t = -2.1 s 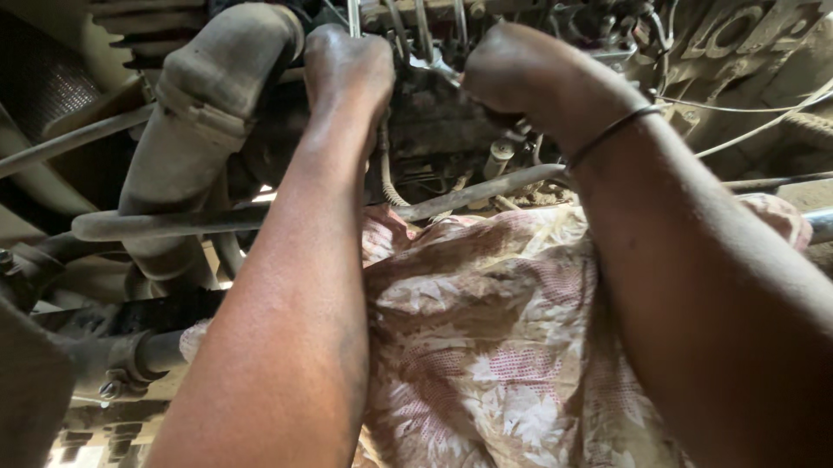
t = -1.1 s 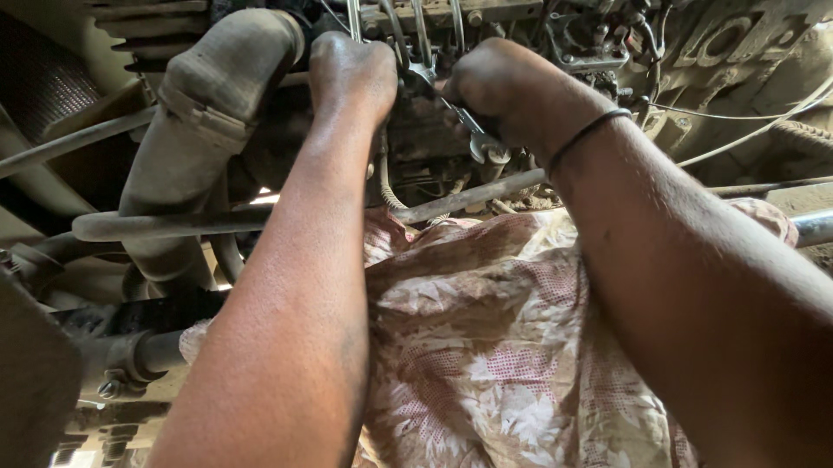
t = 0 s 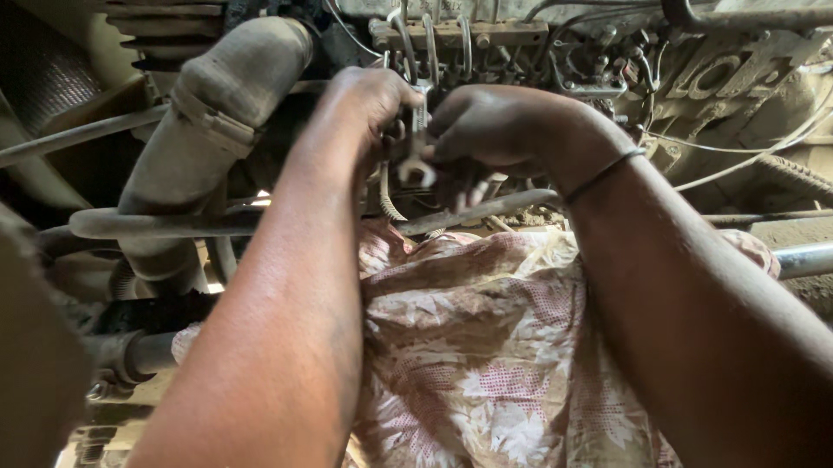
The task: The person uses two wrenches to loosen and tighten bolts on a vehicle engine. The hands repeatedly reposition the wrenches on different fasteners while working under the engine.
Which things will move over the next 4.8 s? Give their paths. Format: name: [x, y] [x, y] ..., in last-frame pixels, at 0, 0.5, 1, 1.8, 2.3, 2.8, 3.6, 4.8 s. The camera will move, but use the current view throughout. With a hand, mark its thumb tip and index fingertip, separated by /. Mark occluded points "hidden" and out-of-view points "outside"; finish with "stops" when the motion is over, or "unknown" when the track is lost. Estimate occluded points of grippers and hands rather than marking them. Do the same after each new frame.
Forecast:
short silver open-ended wrench: [419, 133] [388, 132] [388, 126] [387, 128] [390, 120] [394, 131] [416, 125] [401, 140]
long steel ring wrench: [379, 127] [365, 130] [363, 126] [361, 127] [363, 127] [367, 130] [379, 120] [371, 130]
left hand: [418, 96]/[405, 96] [412, 99]/[392, 96] [414, 105]/[393, 100] [406, 103]/[382, 112] [402, 94]/[386, 100] [381, 106]/[374, 106] [404, 111]/[401, 121] [408, 106]/[399, 120]
right hand: [428, 150]/[431, 168] [409, 188]/[400, 195] [388, 167]/[397, 187] [398, 152]/[422, 182] [399, 119]/[388, 139] [439, 160]/[423, 155] [390, 223]/[416, 230] [455, 210]/[464, 209]

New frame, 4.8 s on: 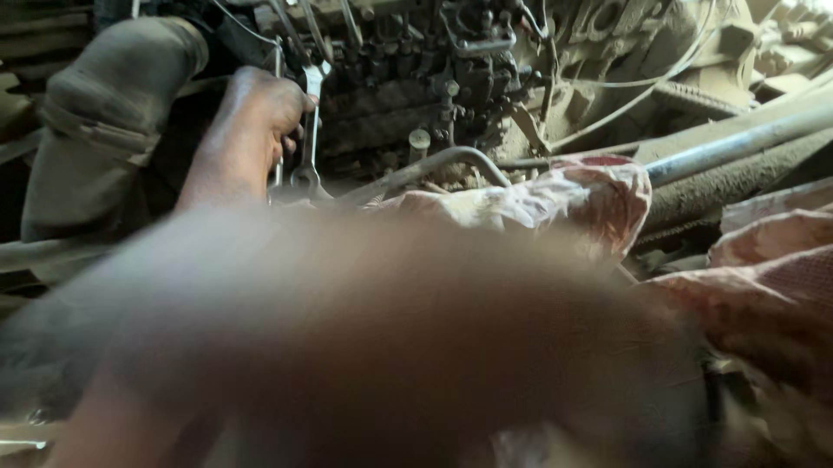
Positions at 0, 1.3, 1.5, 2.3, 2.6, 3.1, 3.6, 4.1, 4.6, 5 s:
short silver open-ended wrench: [312, 133] [303, 115] [308, 122] [298, 121] [332, 142] [392, 95] [372, 95] [380, 108] [376, 104] [336, 126]
long steel ring wrench: [279, 127] [269, 92] [275, 99] [278, 124] [276, 122] [272, 122] [266, 120] [273, 123] stops
left hand: [312, 98]/[306, 113] [284, 78]/[274, 90] [315, 93]/[291, 99] [273, 78]/[271, 84] [278, 79]/[273, 93] [273, 92]/[268, 94] [282, 109]/[276, 112] [293, 114]/[280, 115] [293, 119]/[282, 122] [297, 116]/[291, 122]
right hand: [363, 191]/[375, 190] [307, 112]/[303, 124] [310, 119]/[306, 129] [299, 99]/[284, 106] [321, 124]/[326, 142] [370, 80]/[383, 89] [365, 86]/[370, 93] [390, 95]/[380, 96] [352, 86]/[362, 108] [316, 95]/[316, 118]

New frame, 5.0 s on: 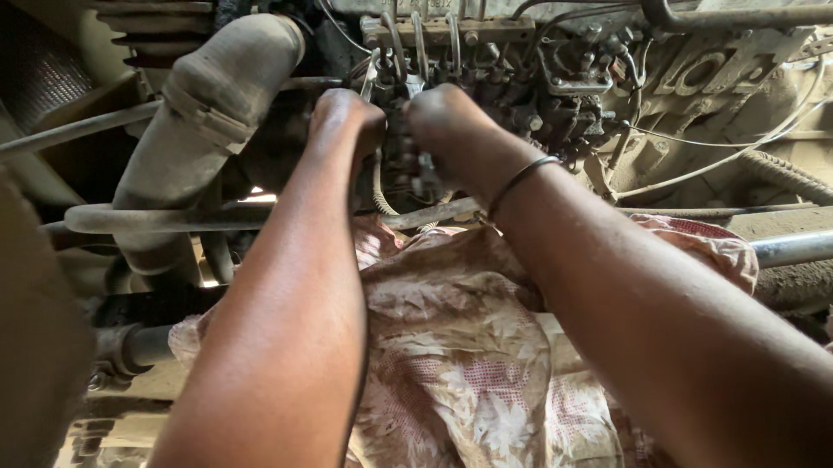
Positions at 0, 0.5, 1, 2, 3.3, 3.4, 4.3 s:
short silver open-ended wrench: [419, 137] [407, 132] [473, 99] [468, 89] [400, 116] stops
left hand: [378, 121]/[371, 125] [383, 120]/[376, 127] [373, 122]/[363, 128] [373, 121]/[366, 130] [377, 111]/[380, 125] [377, 108]/[381, 122] [379, 72]/[376, 110]
right hand: [406, 105]/[403, 126] [399, 105]/[384, 126] [453, 103]/[479, 105] [439, 80]/[473, 91] [387, 101]/[378, 109] [388, 106]/[382, 127] [390, 103]/[391, 114]

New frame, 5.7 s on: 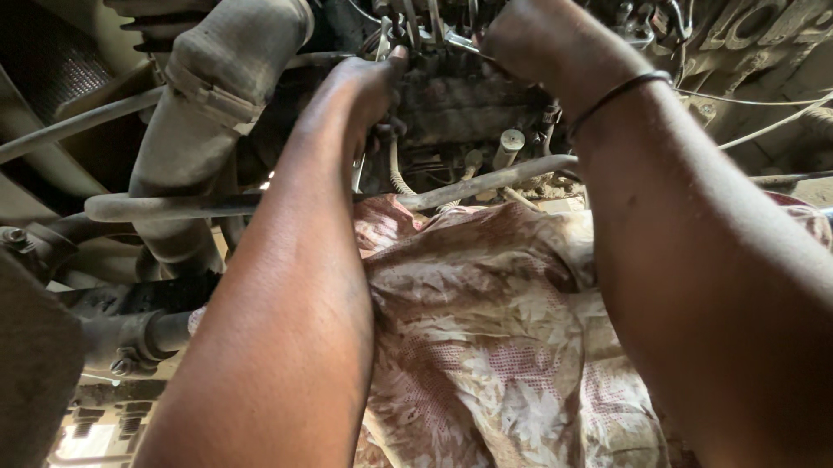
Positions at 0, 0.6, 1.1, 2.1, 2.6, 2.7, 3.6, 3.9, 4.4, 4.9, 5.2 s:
short silver open-ended wrench: [492, 55] [478, 80] [472, 90] [408, 80] [498, 57] [499, 59] [503, 54] [494, 53] [485, 55] [492, 71] [476, 84]
left hand: [401, 49]/[385, 91] [413, 53]/[397, 92] [412, 64]/[394, 96] [392, 90]/[392, 101] [404, 79]/[390, 104] [406, 81]/[386, 101] [412, 85]/[390, 104] [412, 83]/[389, 107] [412, 82]/[392, 106] stops
right hand: [476, 47]/[499, 54] [478, 69]/[492, 65] [460, 79]/[460, 103] [393, 81]/[405, 107] [490, 68]/[504, 70] [498, 63]/[506, 66] [478, 46]/[498, 61] [455, 53]/[494, 55] [444, 52]/[489, 58] [519, 77]/[530, 87] [504, 91]/[503, 108]

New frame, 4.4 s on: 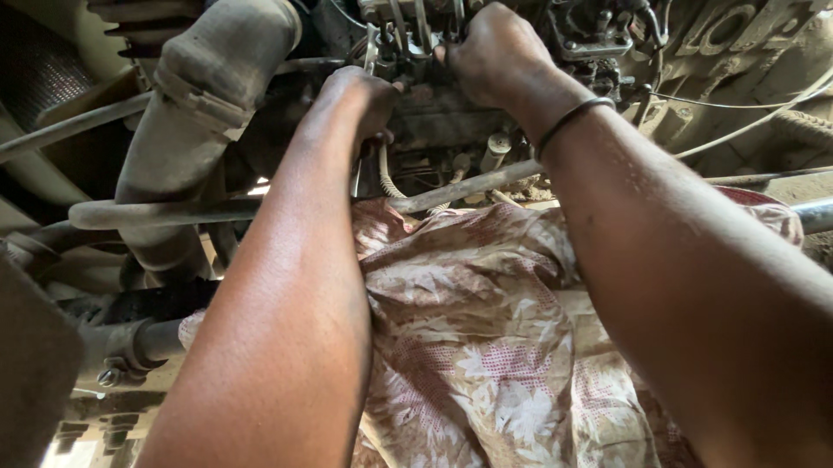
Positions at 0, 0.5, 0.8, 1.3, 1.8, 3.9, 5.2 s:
short silver open-ended wrench: [475, 57] [482, 72] [467, 85] [448, 90] [453, 82] [406, 100] [407, 108]
long steel ring wrench: [363, 110] [368, 104] [370, 104] [365, 108] [364, 107] hidden [358, 77]
right hand: [435, 53]/[479, 60] [509, 78]/[519, 88] [494, 92]/[493, 108] [459, 102]/[467, 106] [444, 86]/[471, 109] [404, 83]/[389, 99] [399, 78]/[380, 78]

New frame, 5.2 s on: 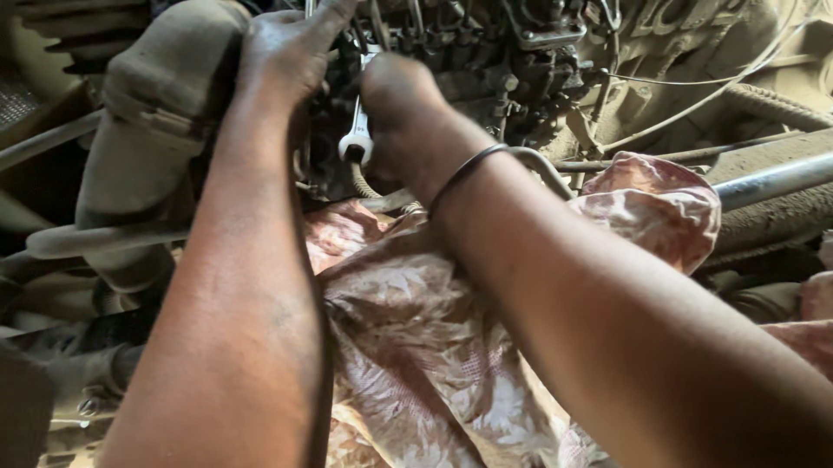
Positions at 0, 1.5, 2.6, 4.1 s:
short silver open-ended wrench: [362, 107] [429, 53] [439, 76] [439, 75]
long steel ring wrench: [307, 78] [308, 80] [315, 66] [422, 38]
left hand: outside/[322, 46] outside/[336, 34] outside/[321, 39] [453, 120]/[458, 89]
right hand: [349, 76]/[329, 78] [401, 50]/[434, 67] [428, 67]/[440, 74] [413, 57]/[421, 68]

